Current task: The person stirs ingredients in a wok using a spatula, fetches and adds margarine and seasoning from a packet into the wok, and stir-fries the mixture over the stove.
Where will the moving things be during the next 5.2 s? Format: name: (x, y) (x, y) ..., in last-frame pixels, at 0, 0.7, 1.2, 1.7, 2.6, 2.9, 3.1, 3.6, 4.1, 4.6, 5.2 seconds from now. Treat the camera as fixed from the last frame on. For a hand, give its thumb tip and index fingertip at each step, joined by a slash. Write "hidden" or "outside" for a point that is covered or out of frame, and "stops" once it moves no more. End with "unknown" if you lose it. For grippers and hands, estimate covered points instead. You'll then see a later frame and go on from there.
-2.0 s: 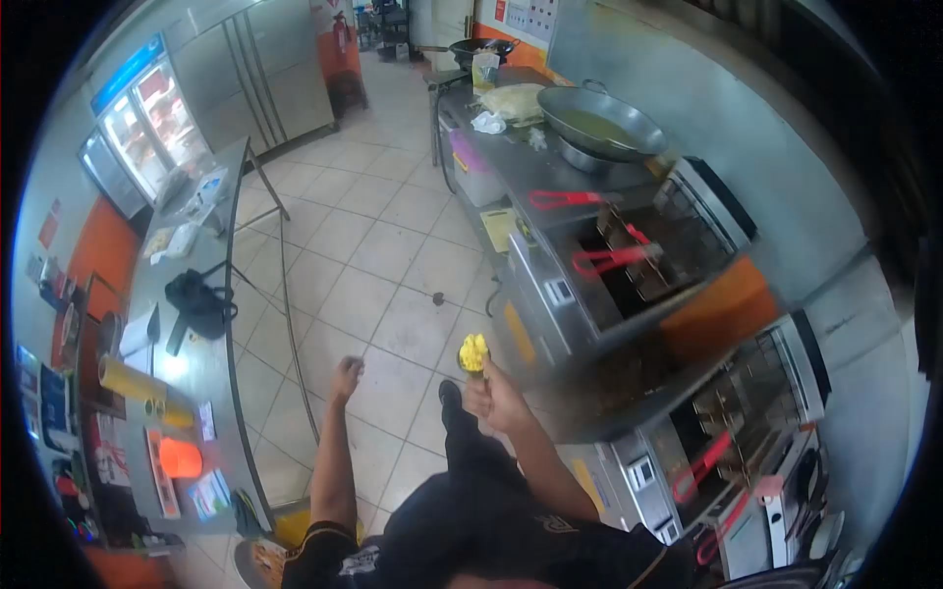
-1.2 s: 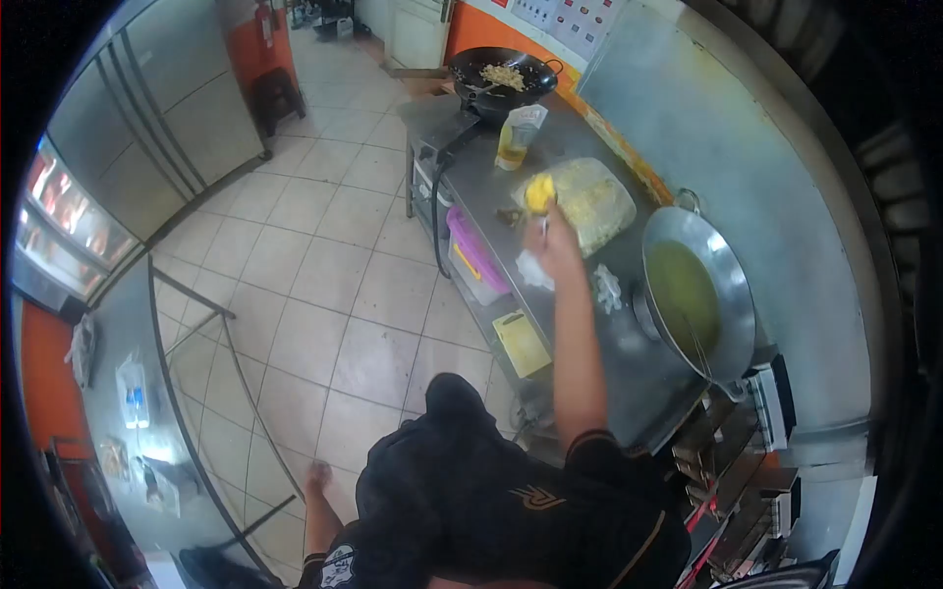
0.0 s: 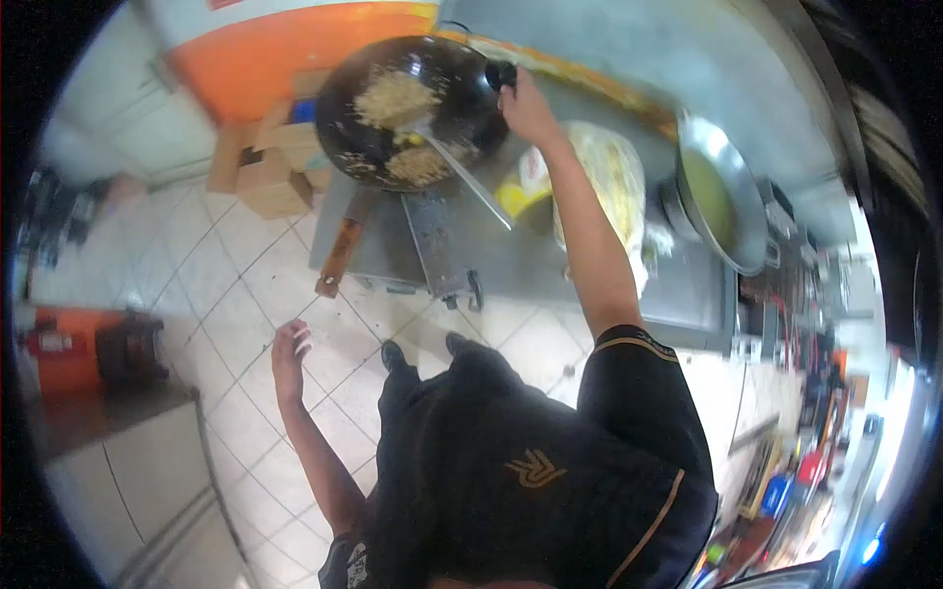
small black measuring scoop with metal handle: (501, 77) (541, 246) stops
long metal spatula: (457, 169) (457, 169) (452, 161) (482, 136) (428, 159) (428, 139) (446, 155) (448, 140) (455, 132) (438, 121) (462, 166)
left hand: (288, 330)/(301, 324) (364, 282)/(382, 284) (457, 306)/(456, 311) (352, 270)/(379, 271) (339, 240)/(355, 253) (346, 265)/(379, 278) (331, 251)/(367, 262) (331, 243)/(355, 250) stops
right hand: (513, 93)/(522, 65) (540, 265)/(545, 257) (486, 210)/(493, 190) (512, 153)/(520, 165) (443, 184)/(457, 193) (459, 156)/(484, 174) (473, 184)/(476, 182) (466, 167)/(488, 168) (475, 147)/(490, 156) (438, 142)/(461, 170) (463, 189)/(485, 198)

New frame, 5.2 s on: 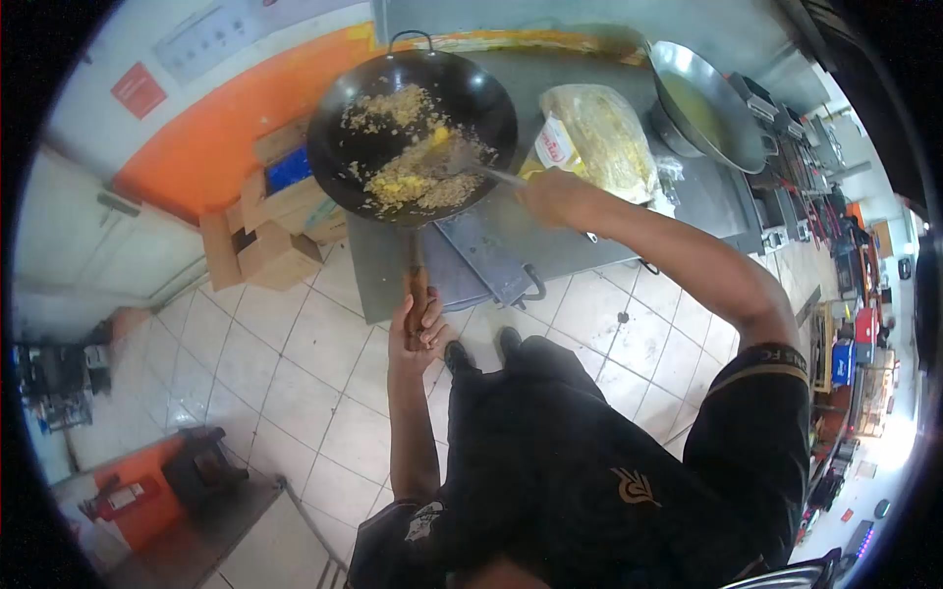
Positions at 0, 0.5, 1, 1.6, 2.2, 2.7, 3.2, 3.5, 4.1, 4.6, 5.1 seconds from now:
long metal spatula: (497, 175) (462, 201) (475, 194) stops
small clear seasoning packet: hidden (704, 194) (685, 189) (738, 188) (709, 178) (520, 254) (441, 264) (449, 258) (471, 249) (472, 228) (475, 193)
left hand: (406, 298)/(433, 295) (412, 304)/(436, 290) (580, 320)/(579, 326) (728, 207)/(715, 201) (652, 218)/(646, 207) (504, 289)/(498, 283) (467, 302)/(460, 295) (467, 285)/(454, 275) (464, 271)/(458, 268) (475, 262)/(471, 256) (468, 231)/(473, 227)
right hand: (517, 199)/(536, 200) (510, 238)/(515, 227) (675, 202)/(683, 201) (710, 199)/(713, 190) (658, 244)/(665, 198) (520, 301)/(525, 264) (470, 288)/(466, 268) (479, 275)/(470, 264) (492, 271)/(481, 252) (492, 265)/(487, 240) (492, 198)/(495, 186)

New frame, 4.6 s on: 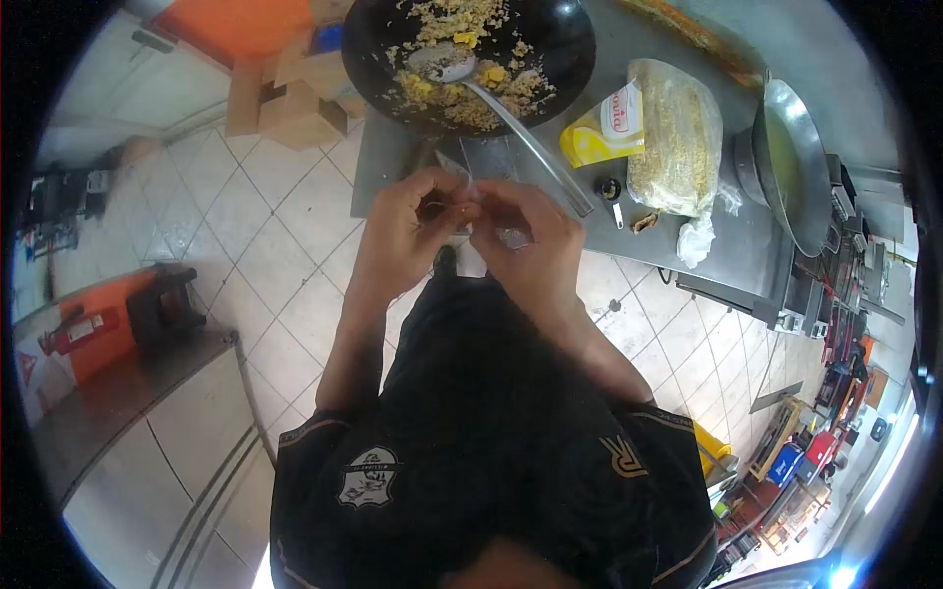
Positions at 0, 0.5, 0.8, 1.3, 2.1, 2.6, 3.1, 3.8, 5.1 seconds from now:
long metal spatula: (514, 125) (514, 125) (514, 125) (514, 125) (514, 125) (514, 125) (514, 125) (517, 130) (505, 87)
small clear seasoning packet: (457, 174) (485, 135) (486, 37) outside hidden hidden (669, 235) stops
left hand: (464, 207)/(463, 198) (470, 168)/(475, 167) (461, 39)/(450, 26) (454, 10)/outside outside (423, 9)/outside (402, 295)/(409, 289) (502, 251)/(514, 248) (418, 226)/(437, 227)
right hand: (483, 218)/(489, 187) (519, 140)/(527, 128) (515, 57)/(522, 45) outside outside (641, 47)/(644, 17) (664, 251)/(671, 237) (600, 203)/(605, 183) (566, 125)/(563, 118)

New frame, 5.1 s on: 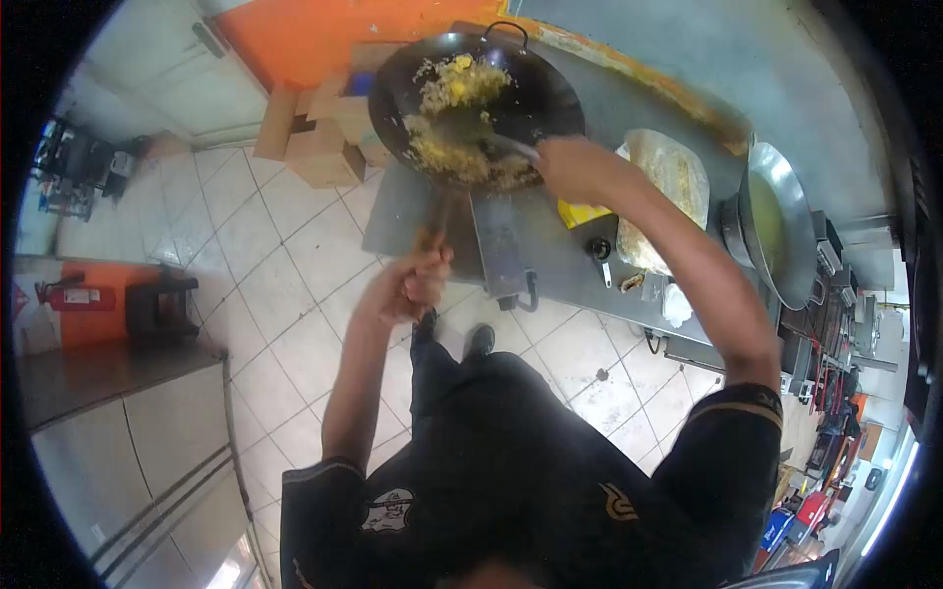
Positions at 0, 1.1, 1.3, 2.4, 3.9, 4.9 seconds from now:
long metal spatula: (511, 144) (557, 175) (535, 121) (564, 148) (508, 121) (483, 137)
left hand: (425, 248)/(441, 252) (404, 236)/(400, 241) (405, 237)/(401, 241) stops
right hand: (557, 173)/(555, 169) (558, 208)/(576, 209) (527, 158)/(541, 165) (572, 164)/(586, 168) (511, 143)/(533, 162) (471, 151)/(489, 165)

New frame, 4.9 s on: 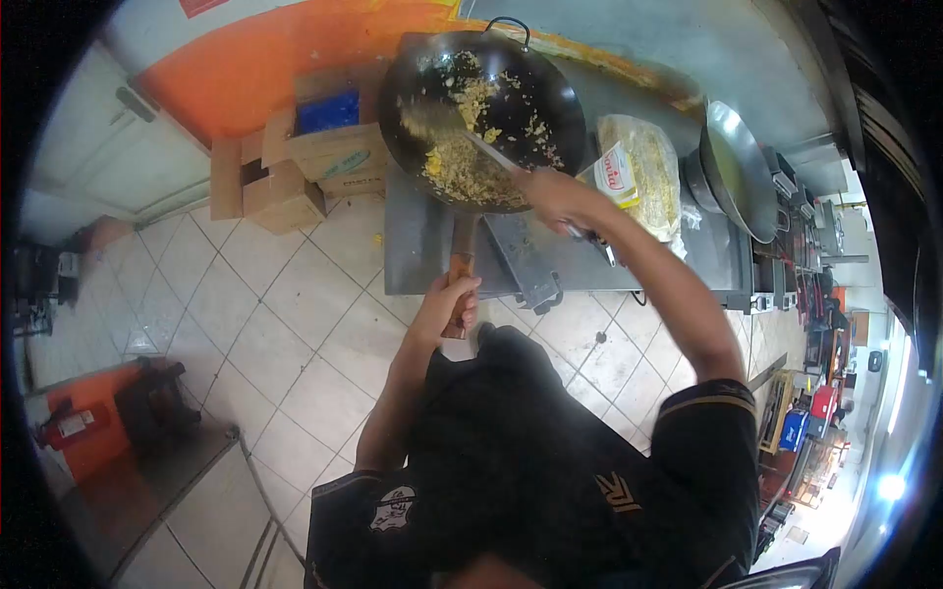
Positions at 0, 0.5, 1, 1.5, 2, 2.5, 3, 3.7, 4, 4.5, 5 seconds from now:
black wok with wooden handle: (482, 121) (482, 120) (484, 123) (486, 123) (494, 127) (506, 129) (521, 135) (498, 123) stops
long metal spatula: (498, 159) (536, 165) (558, 162) (588, 179) (575, 130) (612, 207) (548, 187) (599, 202) (528, 134) (526, 136) (540, 157)
left hand: (477, 281)/(470, 286) (475, 281)/(468, 284) (468, 280)/(463, 283) (466, 279)/(462, 284) (497, 286)/(494, 291) (501, 285)/(501, 291) (511, 293)/(500, 297) (361, 246)/(335, 234) (363, 246)/(339, 238) (410, 275)/(400, 282) (432, 272)/(431, 277)
right hand: (522, 185)/(530, 193) (582, 185)/(586, 182) (607, 179)/(648, 203) (634, 226)/(635, 217) (614, 193)/(616, 166) (656, 213)/(649, 205) (592, 211)/(584, 205) (628, 207)/(615, 199) (570, 166)/(562, 158) (571, 164)/(569, 164) (585, 182)/(581, 177)

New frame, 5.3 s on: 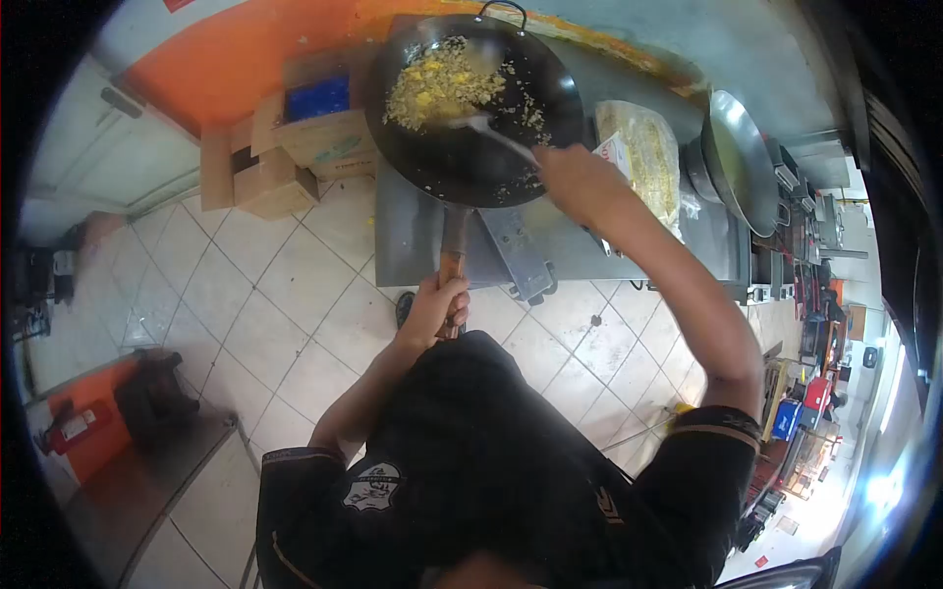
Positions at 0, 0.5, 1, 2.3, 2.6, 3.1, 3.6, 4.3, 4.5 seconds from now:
black wok with wooden handle: (473, 112) (474, 109) (476, 108) (472, 112) (471, 114) (471, 116) (545, 180) (554, 177) (522, 193)
long metal spatula: (507, 141) (585, 122) (540, 123) (496, 146) (543, 168) (557, 178) (632, 294) (641, 300) (632, 328)
left hand: (466, 280)/(461, 283) (499, 284)/(494, 288) (486, 283)/(479, 286) (477, 286)/(468, 288) (471, 292)/(461, 291) (476, 260)/(451, 272) (526, 401)/(508, 393) (555, 336)/(545, 333) (548, 351)/(541, 349)
right hand: (559, 175)/(554, 165) (617, 160)/(617, 152) (549, 135)/(536, 146) (527, 200)/(549, 213) (557, 217)/(569, 215) (615, 227)/(623, 218) (689, 350)/(682, 312) (663, 344)/(662, 316) (655, 360)/(658, 334)

